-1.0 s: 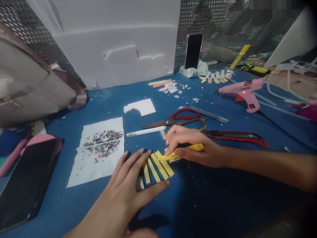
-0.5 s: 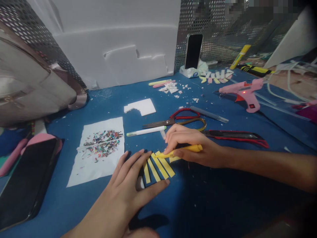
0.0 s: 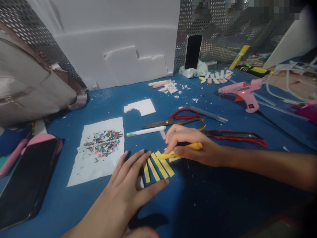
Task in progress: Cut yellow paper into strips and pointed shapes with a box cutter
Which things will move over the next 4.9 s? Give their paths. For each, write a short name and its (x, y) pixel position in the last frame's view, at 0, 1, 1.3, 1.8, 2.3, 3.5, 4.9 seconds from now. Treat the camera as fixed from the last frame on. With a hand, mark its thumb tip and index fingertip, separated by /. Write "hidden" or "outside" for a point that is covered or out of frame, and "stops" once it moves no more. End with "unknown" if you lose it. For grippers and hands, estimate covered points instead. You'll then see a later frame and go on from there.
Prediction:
yellow marker pen: (182, 151) (182, 150) (183, 154) (185, 154) (183, 156) (187, 160) (178, 150)
right hand: (173, 153)/(169, 156) (175, 148)/(171, 156) (177, 151)/(173, 160) (179, 150)/(176, 162) (177, 154)/(174, 164) (181, 160)/(177, 168) (172, 156)/(162, 154)

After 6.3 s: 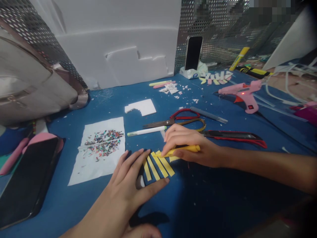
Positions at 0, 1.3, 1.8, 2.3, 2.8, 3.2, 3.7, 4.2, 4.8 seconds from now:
yellow marker pen: (179, 151) (181, 151) (181, 149) (178, 147) (188, 152) (189, 154) (187, 155) (183, 144) (183, 147)
right hand: (174, 156)/(164, 157) (175, 155)/(164, 157) (176, 152)/(164, 155) (175, 149)/(164, 151) (185, 144)/(175, 161) (185, 146)/(176, 163) (184, 151)/(173, 164) (180, 138)/(170, 149) (177, 142)/(169, 151)

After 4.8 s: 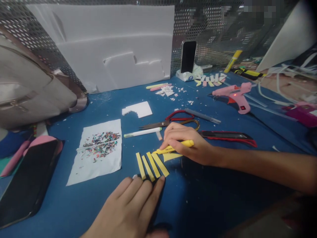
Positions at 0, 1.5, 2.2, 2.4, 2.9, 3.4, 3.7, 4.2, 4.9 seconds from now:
yellow marker pen: (174, 147) (185, 154) (177, 145) (177, 147) (185, 154) (176, 145) (177, 145) (182, 148) (184, 153)
left hand: (172, 235)/(165, 182) (172, 228)/(169, 184) (172, 229)/(167, 183) (172, 226)/(168, 182) (172, 227)/(168, 182) (172, 226)/(169, 182) (171, 228)/(172, 184) (167, 224)/(170, 180) (171, 222)/(170, 180)
right hand: (168, 142)/(162, 151) (177, 145)/(177, 163) (171, 138)/(165, 151) (170, 140)/(166, 153) (176, 143)/(179, 166) (170, 137)/(166, 149) (171, 137)/(168, 150) (175, 138)/(174, 155) (176, 140)/(178, 162)

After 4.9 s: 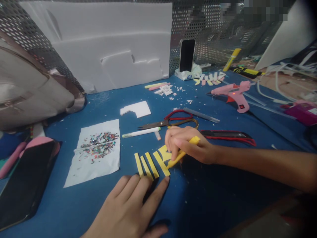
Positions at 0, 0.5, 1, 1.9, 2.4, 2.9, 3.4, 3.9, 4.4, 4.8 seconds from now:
yellow marker pen: (183, 153) (178, 145) (181, 147) (183, 146) (174, 147) (176, 148) (176, 147) (176, 146) (177, 147) (179, 150)
right hand: (174, 140)/(177, 163) (171, 137)/(168, 153) (172, 138)/(171, 158) (176, 133)/(173, 157) (168, 141)/(164, 154) (168, 142)/(164, 156) (169, 139)/(165, 154) (170, 138)/(168, 154) (169, 138)/(170, 155) (172, 142)/(171, 158)

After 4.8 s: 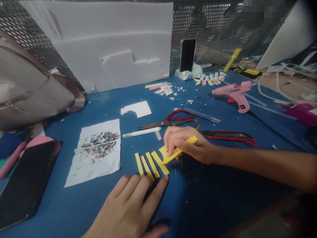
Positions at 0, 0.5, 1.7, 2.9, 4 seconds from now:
yellow marker pen: (180, 150) (178, 148) (183, 152) (184, 143) (185, 145)
left hand: (166, 223)/(167, 179) (167, 221)/(166, 177) (168, 222)/(167, 179) (169, 225)/(166, 180) (161, 217)/(166, 193)
right hand: (173, 142)/(172, 158) (172, 141)/(170, 156) (176, 141)/(176, 162) (180, 129)/(177, 151) (181, 131)/(179, 153)

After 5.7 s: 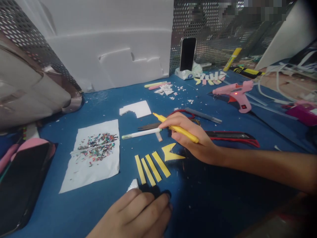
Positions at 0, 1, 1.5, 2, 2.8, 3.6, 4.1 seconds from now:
yellow marker pen: (177, 129) (179, 126) (178, 127) (178, 127) (185, 139) (182, 138) (184, 136)
right hand: (173, 134)/(161, 130) (174, 132)/(165, 130) (174, 133)/(164, 131) (174, 133)/(165, 132) (174, 143)/(177, 150) stops

